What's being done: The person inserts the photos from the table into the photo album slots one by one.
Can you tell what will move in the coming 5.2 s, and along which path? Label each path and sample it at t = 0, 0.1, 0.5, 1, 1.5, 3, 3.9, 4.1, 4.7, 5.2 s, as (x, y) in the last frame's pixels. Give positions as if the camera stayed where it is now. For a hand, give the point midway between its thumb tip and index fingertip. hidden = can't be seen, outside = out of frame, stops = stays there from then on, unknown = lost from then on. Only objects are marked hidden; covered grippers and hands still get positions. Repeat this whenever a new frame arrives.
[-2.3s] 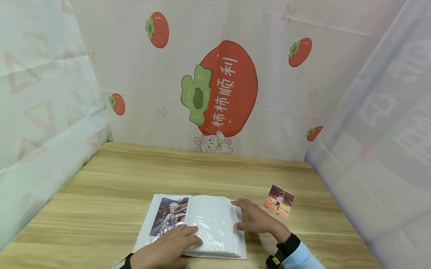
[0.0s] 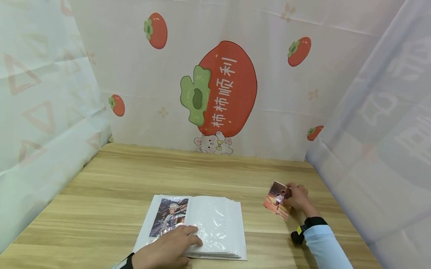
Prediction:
photo of a running child: (277, 200) (278, 199) (279, 197) (280, 196) (276, 186) (237, 176) (222, 175) (220, 175) (215, 175) (214, 175)
left hand: (191, 257) (191, 257) (191, 256) (191, 256) (192, 256) (195, 252) (198, 250) (197, 249) (203, 245) (205, 244)
right hand: (282, 196) (283, 194) (286, 188) (287, 186) (284, 175) (243, 166) (229, 164) (227, 164) (222, 166) (222, 165)

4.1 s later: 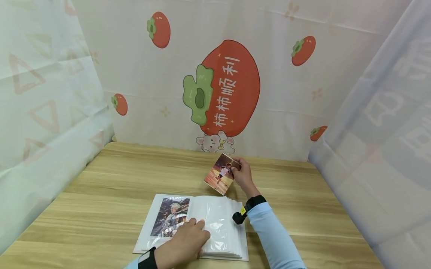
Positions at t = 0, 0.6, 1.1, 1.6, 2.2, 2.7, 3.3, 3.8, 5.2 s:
photo of a running child: (222, 175) (217, 175) (216, 175) (216, 176) (212, 174) (214, 179) stops
left hand: (198, 250) (204, 245) (206, 244) (206, 243) (206, 243) (206, 244) (204, 247) stops
right hand: (229, 164) (224, 166) (224, 165) (222, 166) (221, 165) (220, 168) stops

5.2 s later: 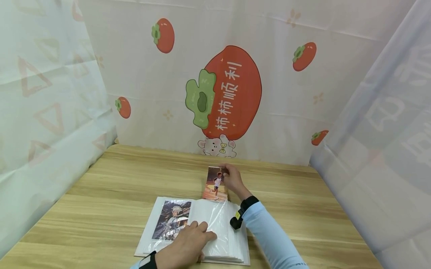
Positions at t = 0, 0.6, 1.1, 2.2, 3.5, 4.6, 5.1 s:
photo of a running child: (216, 184) (215, 186) (215, 188) (214, 201) (212, 218) stops
right hand: (219, 171) (216, 173) (216, 175) (214, 188) (211, 201) (210, 206) (217, 203)

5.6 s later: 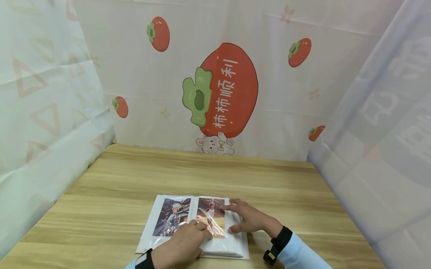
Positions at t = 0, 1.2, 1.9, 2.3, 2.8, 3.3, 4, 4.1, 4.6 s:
left hand: (203, 249) (203, 249) (178, 221) (167, 206) (162, 200) (162, 200) (164, 200) (164, 200) (161, 195)
right hand: (221, 220) (227, 233) (227, 233) unknown

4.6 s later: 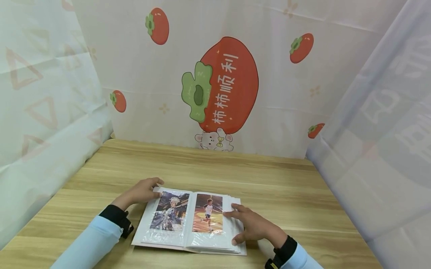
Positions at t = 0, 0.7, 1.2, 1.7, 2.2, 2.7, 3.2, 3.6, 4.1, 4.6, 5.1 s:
white photo album: (190, 221) (190, 221) (190, 221) (193, 221) (195, 220) (205, 222) (212, 223) (214, 222) (217, 222) (220, 223) (222, 223)
left hand: (158, 191) (151, 191) (150, 186) (150, 204) (155, 203) (180, 211) (198, 215) (205, 219) (208, 239) (206, 241) (209, 243)

